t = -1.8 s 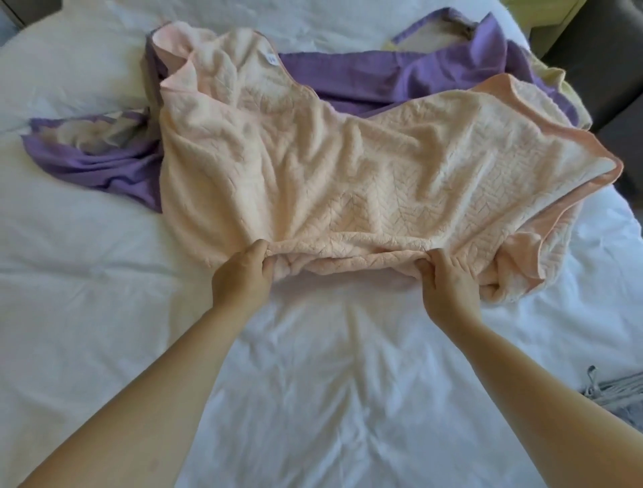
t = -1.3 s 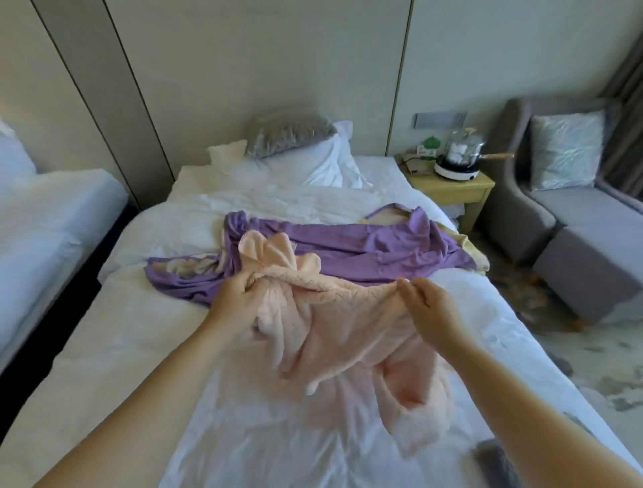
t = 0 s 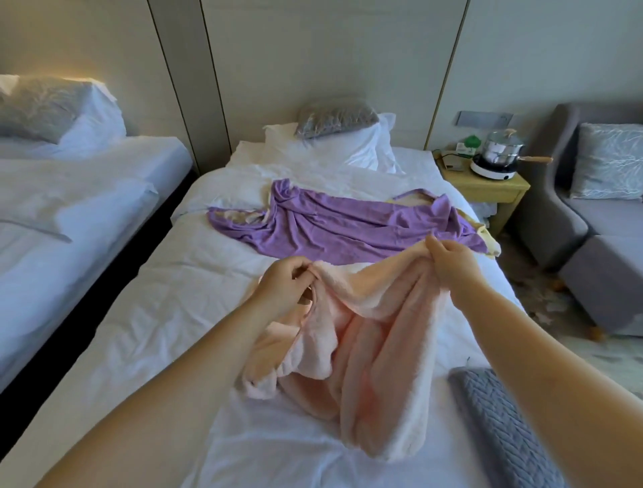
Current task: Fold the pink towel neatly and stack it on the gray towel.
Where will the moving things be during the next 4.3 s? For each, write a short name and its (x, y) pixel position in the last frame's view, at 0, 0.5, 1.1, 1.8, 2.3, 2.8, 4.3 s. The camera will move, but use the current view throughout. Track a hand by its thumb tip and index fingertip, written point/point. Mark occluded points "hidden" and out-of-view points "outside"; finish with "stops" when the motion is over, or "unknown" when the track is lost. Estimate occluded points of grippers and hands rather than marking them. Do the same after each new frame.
pink towel: (362, 347) (361, 326) (335, 311) (312, 300) (299, 234) (278, 222) (205, 247)
left hand: (309, 273)/(316, 276) (344, 143)/(351, 148) (323, 246)/(318, 249) (320, 151)/(310, 156) (273, 15)/(270, 33) outside/(226, 6) (165, 20)/(184, 14)
right hand: (428, 235)/(421, 254) (357, 195)/(368, 185) (384, 144)/(375, 153) (342, 207)/(368, 217) (424, 47)/(394, 58) (408, 24)/(382, 34) (233, 135)/(212, 127)

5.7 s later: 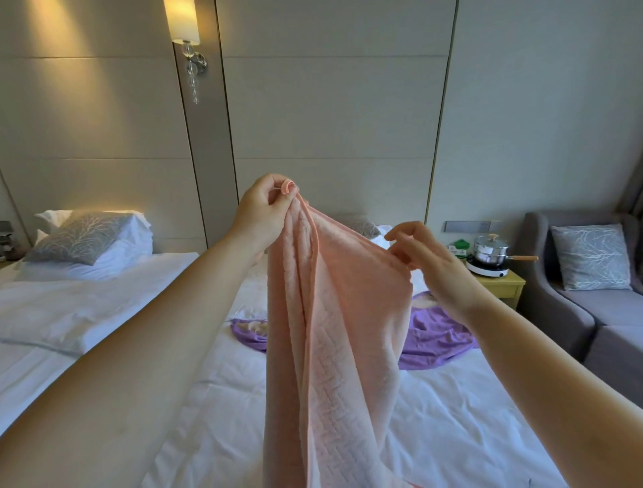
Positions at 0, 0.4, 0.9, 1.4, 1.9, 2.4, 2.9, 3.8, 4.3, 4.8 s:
pink towel: (332, 352) (348, 348) (331, 371) (321, 354) (354, 410) (339, 381) (364, 396) (359, 404) (345, 383) (365, 393)
left hand: (293, 185)/(297, 188) (285, 177)/(288, 181) (312, 179)/(316, 183) (239, 186)/(242, 189) (364, 284)/(352, 307) (315, 248)/(306, 259) (371, 291)/(370, 302) (377, 319)/(382, 292) (341, 286)/(337, 289) (368, 283)/(364, 285)
right hand: (396, 237)/(384, 244) (415, 242)/(429, 245) (327, 314)/(343, 318) (382, 271)/(385, 283) (361, 297)/(361, 306) (418, 308)/(410, 311) (382, 297)/(369, 302) (377, 306)/(361, 305) (415, 301)/(414, 300) (382, 294)/(388, 278)

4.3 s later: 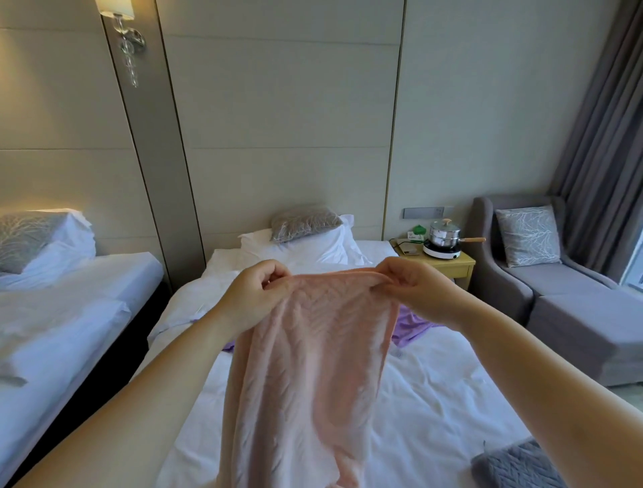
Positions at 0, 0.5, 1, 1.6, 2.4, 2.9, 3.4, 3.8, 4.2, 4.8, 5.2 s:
pink towel: (306, 377) (326, 386) (307, 368) (296, 368) (304, 392) (313, 391) (301, 385) (301, 374) (299, 377) (311, 401) (311, 382)
left hand: (299, 278)/(295, 281) (325, 273)/(322, 275) (300, 235)/(310, 233) (261, 209)/(272, 211) (264, 236)/(275, 233) (280, 263)/(285, 258) (287, 239)/(295, 232) (284, 222)/(293, 215) (249, 222)/(274, 219) (331, 292)/(329, 271) (309, 245)/(315, 244)
right hand: (374, 288)/(372, 287) (340, 284)/(346, 266) (334, 274)/(337, 279) (313, 319)/(319, 309) (320, 287)/(313, 300) (330, 269)/(335, 284) (333, 291)/(321, 288) (322, 300)/(331, 301) (322, 290)/(330, 287) (321, 287)/(323, 302) (336, 308)/(341, 283)

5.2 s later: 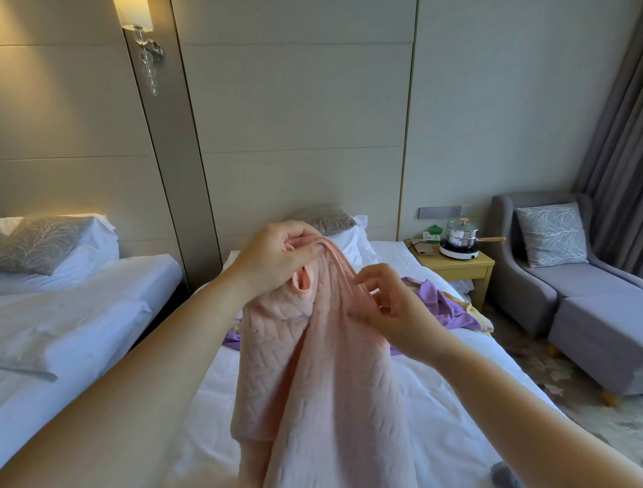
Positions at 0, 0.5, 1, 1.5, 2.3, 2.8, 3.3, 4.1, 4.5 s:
pink towel: (323, 382) (318, 355) (329, 404) (322, 395) (312, 405) (319, 395) (305, 373) (336, 440) outside
left hand: (321, 246)/(327, 245) (267, 206)/(277, 203) (356, 300)/(354, 296) (333, 268)/(331, 268) (326, 298)/(325, 276) (329, 279)/(327, 291) (282, 246)/(285, 254) (269, 323)/(262, 328) (271, 452)/(270, 458)
right hand: (349, 309)/(354, 283) (363, 288)/(370, 295) (342, 293)/(337, 298) (355, 338)/(373, 338) (348, 311)/(343, 308) (368, 325)/(373, 321) (379, 276)/(389, 273) (379, 314)/(385, 322) (392, 446)/(396, 452)

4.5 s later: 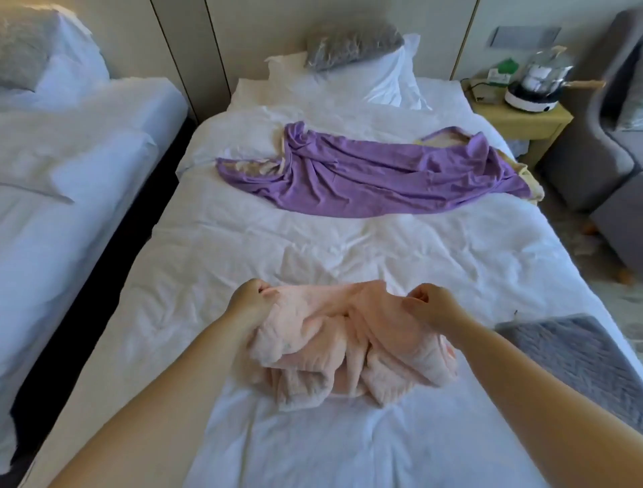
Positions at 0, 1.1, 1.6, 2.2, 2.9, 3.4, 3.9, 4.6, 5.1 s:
pink towel: (347, 340) (345, 119) (328, 199) (317, 269) (290, 312) (240, 350) (255, 349) (289, 349) (311, 354)
left hand: (275, 292)/(274, 297) (313, 96)/(310, 101) (259, 246)/(271, 242) (235, 384)/(237, 384) (172, 416)/(180, 412) (80, 471)/(94, 469) (188, 453)/(199, 438) (372, 460)/(374, 417) (391, 440)/(395, 424)
right hand: (405, 302)/(408, 307) (402, 110)/(401, 110) (395, 265)/(392, 264) (424, 406)/(408, 386) (251, 418)/(260, 376) (162, 467)/(172, 452) (287, 438)/(296, 429) (442, 427)/(439, 427) (465, 443)/(473, 437)

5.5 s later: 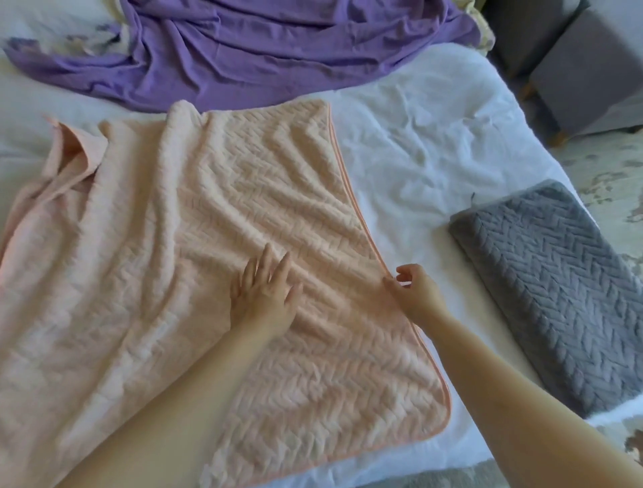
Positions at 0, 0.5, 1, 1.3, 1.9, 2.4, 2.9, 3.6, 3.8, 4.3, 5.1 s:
pink towel: (206, 292) (215, 223) (238, 185) (231, 179) (235, 193) (163, 197) (151, 197) (131, 208) (119, 213) (96, 263) (80, 328)
left hand: (297, 280)/(287, 248) (288, 180)/(275, 157) (315, 141)/(309, 124) (285, 138)/(278, 125) (111, 163)/(68, 155) (4, 139)/(11, 148) outside (9, 219)/(17, 237) (22, 233)/(28, 253) outside outside
right hand: (385, 274)/(398, 266) (335, 156)/(344, 158) (364, 94)/(365, 98) (329, 101)/(337, 82) (173, 154)/(172, 136) (92, 141)/(94, 120) (82, 103)/(85, 100) (33, 181)/(31, 162) (36, 207)/(32, 184) (8, 295)/(3, 268) outside

